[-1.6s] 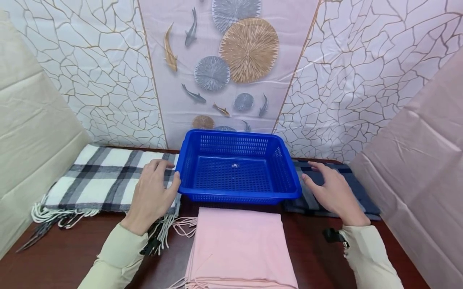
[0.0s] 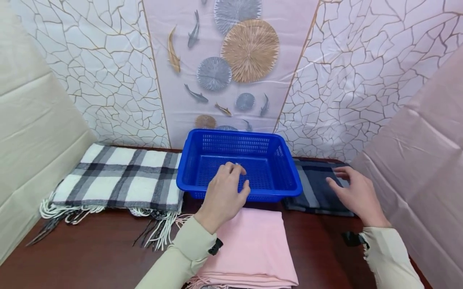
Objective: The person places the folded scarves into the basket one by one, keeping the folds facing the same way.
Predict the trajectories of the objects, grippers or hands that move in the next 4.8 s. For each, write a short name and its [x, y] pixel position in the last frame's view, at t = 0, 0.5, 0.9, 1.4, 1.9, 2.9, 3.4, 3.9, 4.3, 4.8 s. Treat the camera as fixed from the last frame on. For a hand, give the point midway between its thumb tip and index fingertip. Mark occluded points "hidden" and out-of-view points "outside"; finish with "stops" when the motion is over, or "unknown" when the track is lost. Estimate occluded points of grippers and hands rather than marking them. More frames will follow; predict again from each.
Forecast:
dark gray plaid scarf: [321, 187] [321, 187] [321, 187] [321, 187] [321, 187] [321, 187] [321, 187] [321, 187] [321, 187] [336, 193]
left hand: [251, 178] [260, 180] [271, 180] [287, 183] [304, 187] [327, 203] [322, 203] [312, 200] [309, 201] [311, 204]
right hand: [333, 173] [340, 172] [345, 174] [353, 177] [361, 179] [364, 189] [365, 194] [368, 199] [371, 202] [366, 206]

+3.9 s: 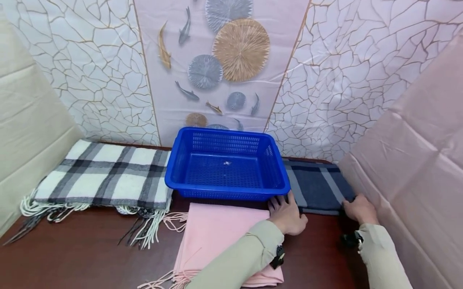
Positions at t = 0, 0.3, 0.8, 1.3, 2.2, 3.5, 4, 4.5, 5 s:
dark gray plaid scarf: [315, 186] [315, 186] [316, 190] [319, 194] [325, 195] [338, 190] [340, 185] [343, 179] [336, 173]
left hand: [301, 199] [298, 200] [300, 203] [294, 203] [302, 204] [310, 190] [308, 182] [307, 175] [299, 169]
right hand: [354, 199] [357, 202] [352, 205] [355, 208] [367, 196] [379, 194] [382, 190] [385, 185] [379, 179]

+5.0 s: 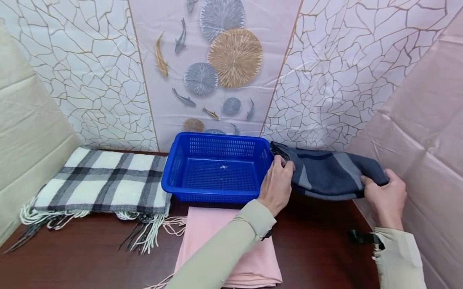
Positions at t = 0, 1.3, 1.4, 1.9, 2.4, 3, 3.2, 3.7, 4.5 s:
dark gray plaid scarf: [328, 173] [290, 163] [286, 162] [268, 159] [251, 157] [237, 155] [235, 156] [229, 160] [227, 164]
left hand: [294, 171] [255, 158] [252, 157] [234, 155] [217, 153] [205, 151] [203, 152] [200, 154] [197, 157]
right hand: [370, 178] [329, 159] [325, 158] [307, 156] [289, 151] [274, 152] [270, 153] [262, 157] [259, 162]

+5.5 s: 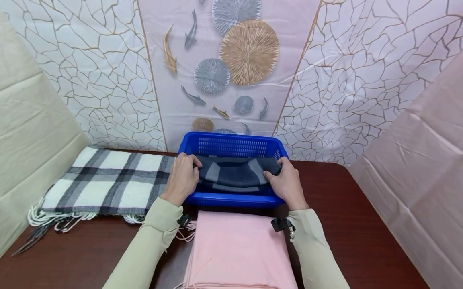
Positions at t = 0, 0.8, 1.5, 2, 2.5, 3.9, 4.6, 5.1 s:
left hand: [204, 166] [202, 177] [211, 176] [217, 192] [216, 189] [220, 176] [202, 191] [198, 212]
right hand: [274, 169] [275, 177] [263, 180] [264, 188] [260, 190] [256, 188] [271, 188] [287, 203]

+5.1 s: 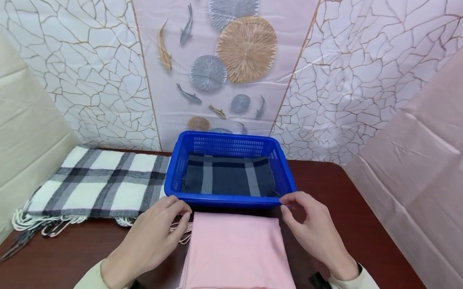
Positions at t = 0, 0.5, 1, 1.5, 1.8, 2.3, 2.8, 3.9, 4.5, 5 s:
pink fringed scarf: [237, 252] [237, 252] [237, 252] [237, 252] [237, 252] [237, 252] [237, 253] [239, 251] [242, 238] [244, 215]
left hand: [195, 214] [189, 228] [196, 237] [199, 233] [202, 235] [203, 234] [207, 241] [201, 245] [202, 229] [205, 204]
right hand: [285, 204] [284, 222] [283, 232] [280, 235] [279, 237] [280, 245] [281, 243] [288, 241] [291, 226] [294, 205]

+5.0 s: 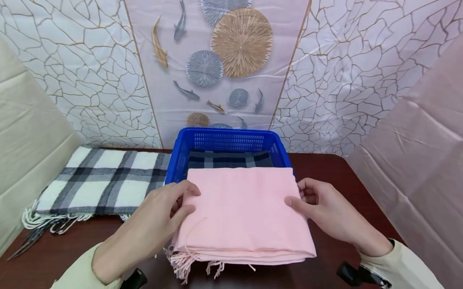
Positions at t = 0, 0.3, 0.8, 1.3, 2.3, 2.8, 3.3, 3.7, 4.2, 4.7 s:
pink fringed scarf: [242, 210] [242, 198] [243, 175] [240, 157] [238, 138] [236, 143] [232, 156] [232, 163] [231, 167] [231, 168]
left hand: [203, 199] [203, 188] [205, 165] [204, 148] [208, 126] [209, 132] [207, 145] [207, 155] [203, 161] [211, 171]
right hand: [291, 199] [291, 186] [291, 165] [286, 148] [276, 131] [271, 137] [267, 150] [266, 157] [265, 161] [262, 163]

